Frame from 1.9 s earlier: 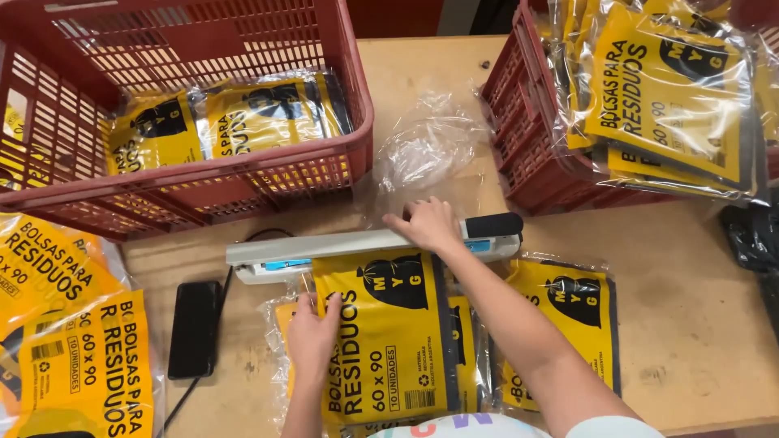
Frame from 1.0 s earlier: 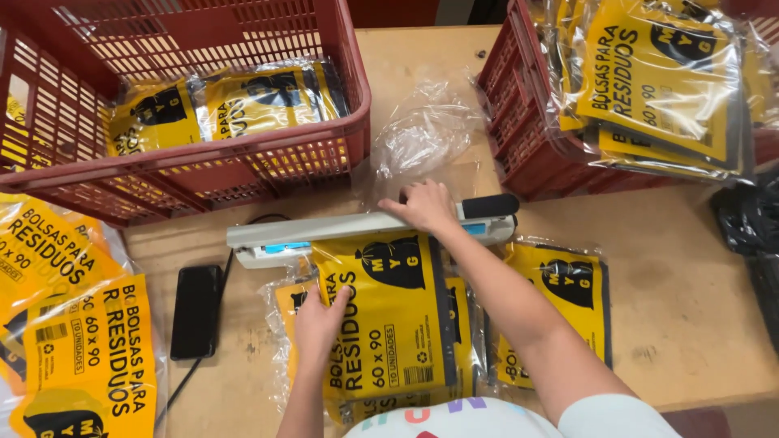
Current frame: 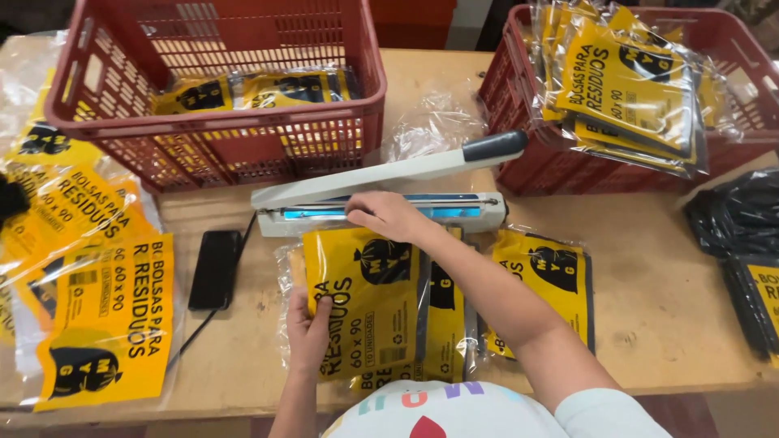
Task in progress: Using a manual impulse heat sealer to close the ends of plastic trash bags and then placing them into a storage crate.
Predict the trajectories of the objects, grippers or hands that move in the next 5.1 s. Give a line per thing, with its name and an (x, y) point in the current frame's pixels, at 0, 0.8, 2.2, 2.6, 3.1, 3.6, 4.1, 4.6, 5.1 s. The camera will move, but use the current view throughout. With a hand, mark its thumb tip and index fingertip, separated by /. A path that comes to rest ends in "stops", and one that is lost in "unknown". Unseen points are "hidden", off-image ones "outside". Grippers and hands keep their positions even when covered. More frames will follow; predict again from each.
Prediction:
white impulse heat sealer with black-handled lever: (387, 174) (387, 174) (387, 174) (387, 174) (387, 174) (379, 193) (379, 199) stops
yellow 60x90 trash bag pack: (365, 298) (355, 318) (540, 296) stops
yellow 60x90 trash bag pack: (438, 319) (438, 319) (404, 324) (382, 296) (387, 287) (386, 285) (388, 287) (387, 287) (386, 280)
left hand: (327, 297)/(323, 300) (282, 286)/(287, 286) (347, 276)/(349, 278) (319, 241)/(321, 243) (323, 237)/(320, 227) (322, 233)/(316, 224) (336, 242)/(323, 245) (355, 253)/(334, 255) (361, 262)/(337, 260)
right hand: (348, 212)/(348, 217) (361, 258)/(384, 256) (459, 268)/(464, 263) (438, 218)/(440, 218) (430, 207)/(442, 204) (380, 173)/(404, 183) (386, 184)/(406, 195) (388, 180)/(410, 195) (387, 184)/(405, 191)

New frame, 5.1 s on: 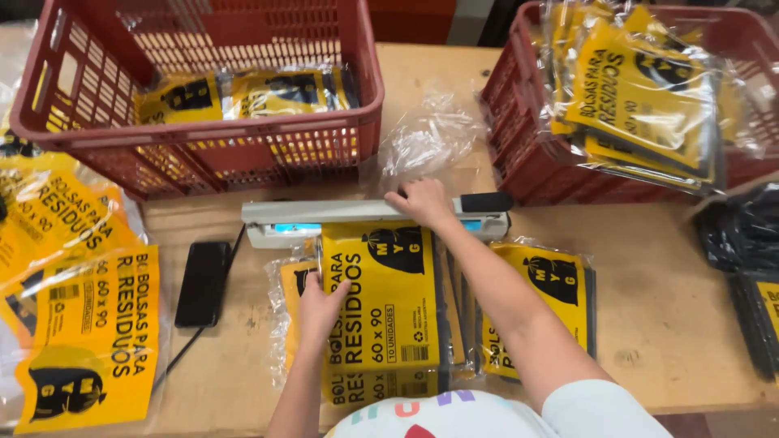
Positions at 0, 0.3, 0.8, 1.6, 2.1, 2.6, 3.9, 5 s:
white impulse heat sealer with black-handled lever: (377, 212) (382, 197) (383, 194) (383, 194) (383, 194) (383, 194) (375, 217) (378, 193)
yellow 60x90 trash bag pack: (382, 296) (384, 294) (382, 324) (526, 316) (538, 314) stops
yellow 60x90 trash bag pack: (380, 384) (380, 384) (380, 384) (380, 384) (382, 336) (388, 298) (383, 284) (394, 313)
left hand: (356, 284)/(331, 278) (351, 288)/(332, 276) (345, 329)/(337, 306) (324, 314)/(306, 304) (327, 285)/(328, 288) (322, 243)/(319, 245) (350, 275)/(332, 274) (354, 292)/(341, 304)
right hand: (385, 196)/(403, 202) (397, 186)/(398, 181) (436, 269)/(442, 258) (558, 277)/(597, 271) (428, 259)/(433, 258) (440, 226)/(445, 227) (383, 195)/(407, 212) (391, 198)/(390, 179)

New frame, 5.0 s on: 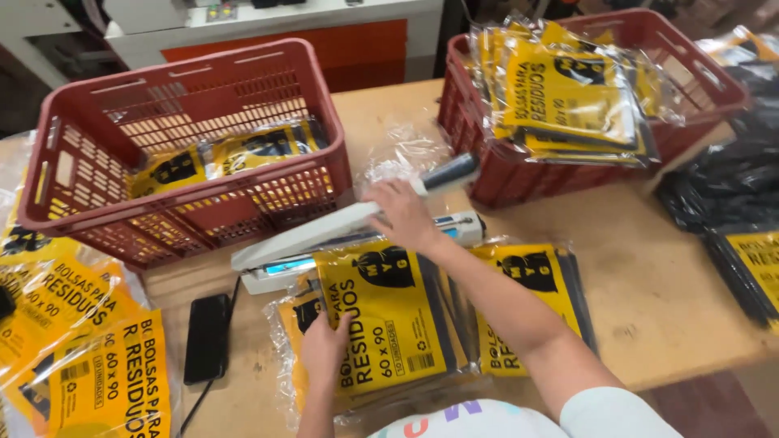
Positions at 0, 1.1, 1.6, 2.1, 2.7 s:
yellow 60x90 trash bag pack: (383, 316) (525, 294) hidden hidden hidden
stack of sealed yellow trash bag packs: (532, 309) (522, 302) (527, 306) (664, 271) (725, 39)
left hand: (350, 313)/(341, 328) (505, 336)/(475, 302) (508, 321)/(490, 306) (599, 270)/(581, 252) (687, 21)/outside
right hand: (366, 217)/(363, 200) (557, 307)/(594, 301) (558, 330)/(554, 325) (752, 314)/(735, 287) outside

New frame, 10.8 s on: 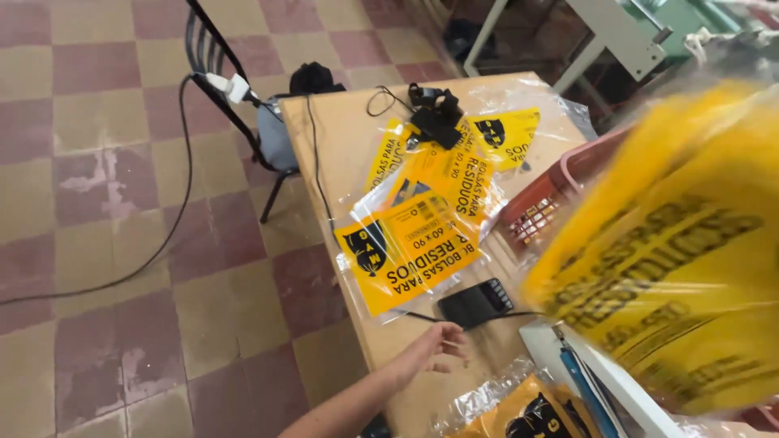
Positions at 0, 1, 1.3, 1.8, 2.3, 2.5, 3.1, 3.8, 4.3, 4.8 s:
stack of unsealed yellow trash bag packs: (669, 255) (412, 274) (409, 275) (403, 265) stops
yellow 60x90 trash bag pack: hidden (413, 268) (409, 269) (430, 349) outside outside outside outside stops
left hand: (442, 336)/(460, 336) (369, 282)/(358, 280) (362, 304)/(351, 281) (399, 316)/(386, 272) (504, 427)/(501, 433) (539, 427)/(533, 425) (575, 393)/(563, 394) outside/(577, 421) outside outside
right hand: (634, 309)/(663, 260) (460, 253)/(466, 255) (460, 246)/(462, 248) (506, 370)/(518, 375) outside outside outside outside/(586, 437) outside/(590, 436) outside

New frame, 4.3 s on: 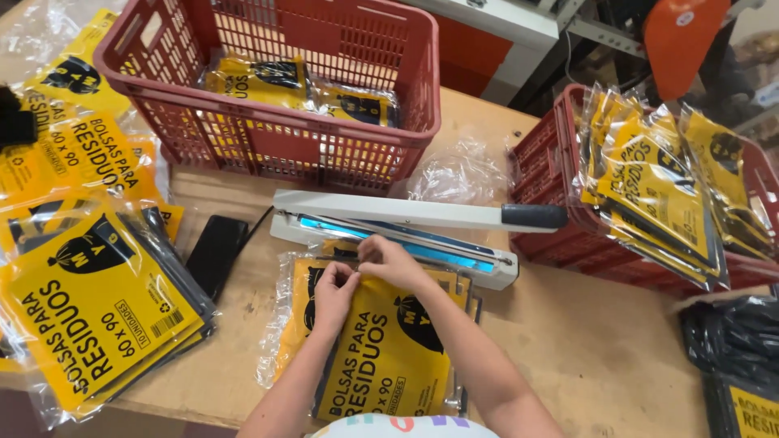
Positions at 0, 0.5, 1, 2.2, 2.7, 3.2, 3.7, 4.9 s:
white impulse heat sealer with black-handled lever: (416, 213) (416, 213) (416, 213) (401, 228) (403, 228) (399, 225) (405, 230) (426, 241)
yellow 60x90 trash bag pack: (389, 350) (393, 347) (379, 329) (381, 314) (385, 310) (381, 309) (385, 314) (455, 362)
left hand: (359, 276)/(355, 276) (351, 280)/(350, 281) (332, 256)/(333, 256) (331, 238)/(328, 233) (359, 276)/(341, 272) (355, 280)/(337, 281) (355, 277)/(339, 283) (370, 374)/(362, 366)
right hand: (363, 265)/(361, 256) (458, 277)/(466, 272) (449, 270)/(454, 269) (412, 210)/(427, 232) (409, 214)/(433, 235) (406, 213)/(429, 234) (409, 217)/(433, 237) (530, 356)/(535, 314)

